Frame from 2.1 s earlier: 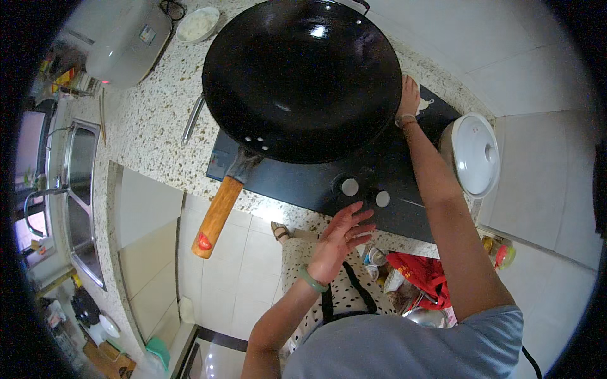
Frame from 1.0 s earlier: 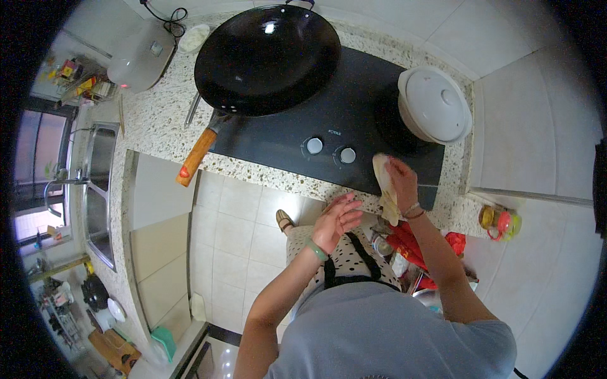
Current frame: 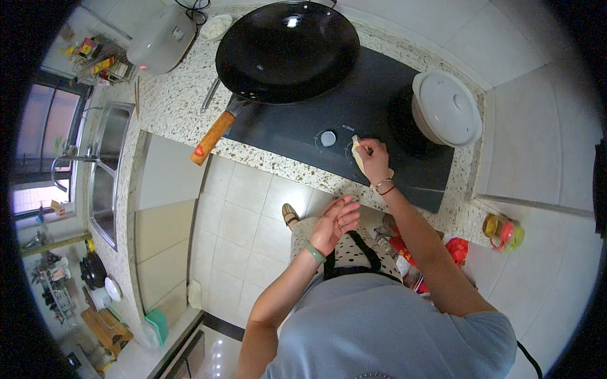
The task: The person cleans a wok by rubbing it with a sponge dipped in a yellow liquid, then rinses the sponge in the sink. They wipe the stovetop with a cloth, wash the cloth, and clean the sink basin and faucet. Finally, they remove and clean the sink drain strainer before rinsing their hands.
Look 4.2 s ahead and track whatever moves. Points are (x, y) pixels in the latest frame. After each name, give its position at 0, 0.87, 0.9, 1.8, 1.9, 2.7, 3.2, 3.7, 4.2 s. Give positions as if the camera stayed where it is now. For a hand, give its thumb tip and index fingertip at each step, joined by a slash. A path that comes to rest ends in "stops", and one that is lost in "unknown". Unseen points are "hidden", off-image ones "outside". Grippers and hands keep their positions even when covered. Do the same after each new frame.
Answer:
pale yellow cleaning cloth: (358, 154) (352, 166) (351, 165) (295, 128) (297, 127) (295, 142) (413, 187) (365, 247) (400, 324)
left hand: (341, 202)/(350, 199) (327, 201)/(337, 197) (326, 201)/(336, 196) (284, 173)/(291, 165) (275, 164)/(285, 157) (273, 184)/(283, 179) (339, 205)/(346, 203) (365, 242)/(375, 251) (406, 322)/(402, 318)
right hand: (358, 147)/(361, 146) (337, 180)/(338, 160) (335, 177)/(336, 158) (265, 133)/(268, 115) (259, 131)/(262, 116) (274, 174)/(268, 152) (399, 203)/(396, 185) (361, 267)/(369, 255) (406, 323)/(406, 318)

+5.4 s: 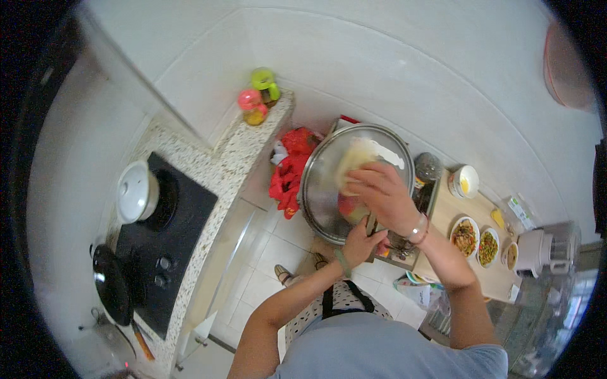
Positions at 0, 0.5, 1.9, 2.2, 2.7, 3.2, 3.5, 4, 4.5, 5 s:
pale yellow cleaning cloth: (355, 164) (218, 213) (143, 290) (136, 287) (139, 297) (136, 305) (132, 311) (147, 311) (130, 271) (136, 301)
steel wok lid with beige handle: (357, 184) (267, 232) (103, 295) (108, 290) (108, 290) (109, 288) (108, 292) (111, 286) stops
left hand: (385, 232)/(381, 222) (319, 276)/(313, 268) (96, 287)/(101, 287) (101, 282)/(105, 282) (105, 283)/(110, 284) (104, 282)/(112, 278) (104, 299)/(112, 292) (110, 285)/(105, 275) stops
right hand: (366, 200)/(352, 186) (236, 228)/(217, 222) (133, 276)/(133, 278) (124, 273)/(127, 275) (130, 286)/(131, 287) (124, 296)/(127, 293) (130, 309)/(125, 306) (137, 309)/(138, 307) (131, 273)/(130, 274) (139, 304)/(138, 303)

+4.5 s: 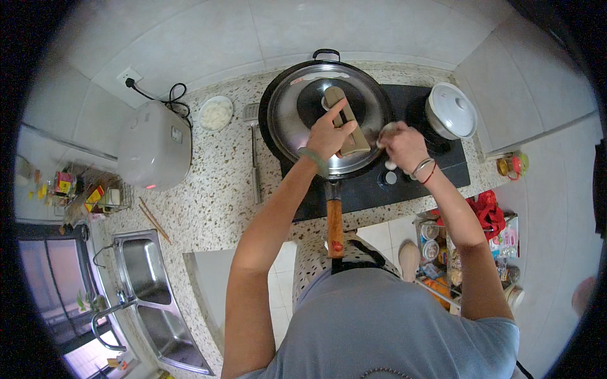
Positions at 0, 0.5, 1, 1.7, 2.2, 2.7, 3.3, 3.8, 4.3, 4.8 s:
pale yellow cleaning cloth: (388, 142) (353, 170) (392, 186) (372, 204) (363, 175) (233, 274) (167, 272) (184, 307) (173, 303) (159, 300)
left hand: (355, 124)/(345, 101) (351, 124)/(344, 101) (353, 122)/(343, 99) (350, 122)/(343, 106) (304, 231)/(305, 223) (220, 272)/(219, 265) (176, 283)/(165, 280) (195, 314)/(185, 311) (174, 305)/(175, 305) (153, 305)/(157, 304)
right hand: (388, 145)/(382, 144) (355, 177)/(348, 173) (404, 168)/(396, 158) (386, 187)/(380, 181) (345, 195)/(342, 185) (233, 261)/(229, 258) (156, 250)/(152, 249) (188, 303)/(179, 298) (169, 306)/(170, 300) (158, 298)/(163, 289)

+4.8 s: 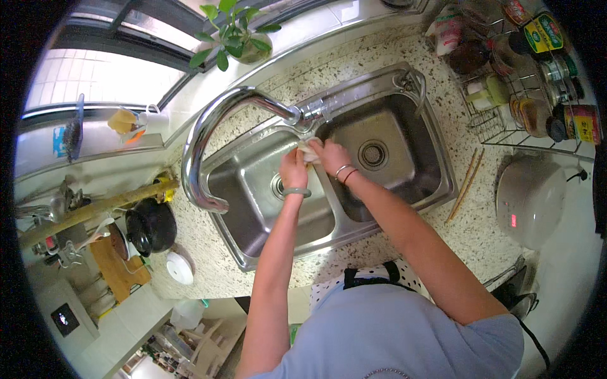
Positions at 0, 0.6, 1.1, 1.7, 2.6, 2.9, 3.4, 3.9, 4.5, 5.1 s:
pale yellow cleaning cloth: (308, 153) (358, 88) (306, 153) (352, 142) (397, 144) (385, 186) (360, 216) (290, 234) (260, 265) (246, 258)
left hand: (300, 150)/(300, 150) (351, 148)/(343, 135) (311, 166)/(304, 156) (342, 174)/(340, 162) (370, 190)/(367, 176) (373, 195)/(371, 185) (352, 227)/(351, 215) (290, 253)/(294, 244) (250, 272)/(248, 263) (254, 273)/(247, 260)
right hand: (311, 149)/(324, 148) (357, 104)/(361, 92) (318, 166)/(317, 160) (346, 153)/(345, 144) (394, 153)/(393, 148) (381, 201)/(381, 195) (374, 230)/(367, 223) (289, 259)/(285, 252) (269, 253)/(268, 248) (264, 271)/(253, 261)

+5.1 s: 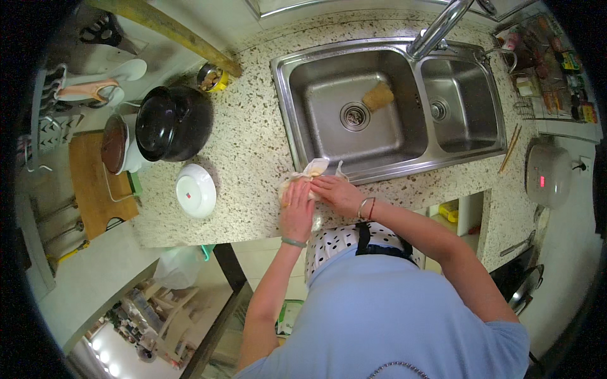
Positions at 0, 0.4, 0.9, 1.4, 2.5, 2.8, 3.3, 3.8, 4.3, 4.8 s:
pale yellow cleaning cloth: (305, 180) (297, 176) (281, 115) (282, 126) (277, 87) (284, 68) (374, 45) (365, 45) (286, 99) (314, 178)
yellow-brown sponge: (377, 97) (377, 97) (377, 97) (377, 97) (380, 93) (377, 108) (373, 131) (380, 136) (379, 133) (389, 134)
left hand: (311, 200)/(307, 183) (309, 185)/(289, 171) (294, 120)/(274, 103) (293, 137)/(276, 118) (281, 80)/(266, 65) (289, 70)/(282, 49) (376, 49)/(382, 35) (362, 52)/(372, 36) (292, 103)/(293, 86) (316, 188)/(316, 171)
right hand: (325, 199)/(313, 185) (326, 207)/(311, 189) (303, 149)/(296, 124) (305, 164)/(298, 139) (377, 111)/(365, 99) (385, 111)/(379, 101) (374, 131)/(381, 130) (380, 126)/(382, 118) (370, 135)/(370, 131) (371, 157)/(370, 152)

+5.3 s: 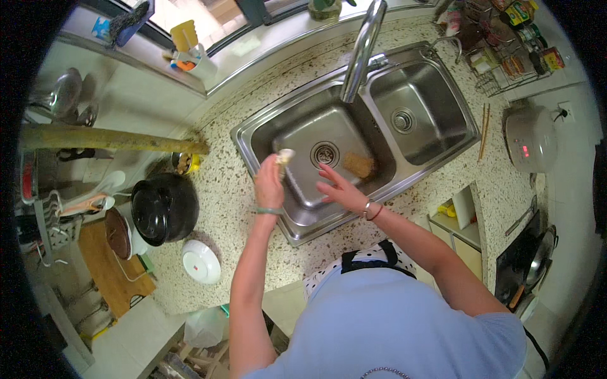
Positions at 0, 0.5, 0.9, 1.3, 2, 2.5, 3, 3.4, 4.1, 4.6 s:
pale yellow cleaning cloth: (283, 161) (335, 168) (343, 187) (332, 172) (330, 148) (385, 146) (363, 113) (374, 101) (379, 88) (387, 89)
left hand: (280, 165)/(280, 156) (344, 176)/(341, 167) (352, 185)/(356, 186) (350, 184)/(346, 187) (337, 161)/(323, 152) (374, 127)/(369, 128) (376, 129)/(357, 120) stops
right hand: (321, 183)/(320, 171) (341, 166)/(333, 147) (339, 172)/(323, 167) (319, 158)/(305, 151) (331, 123)/(323, 134) (385, 136)/(386, 132) (364, 113)/(367, 109) (377, 93)/(376, 90) (383, 85)/(386, 81) (390, 86)/(395, 81)

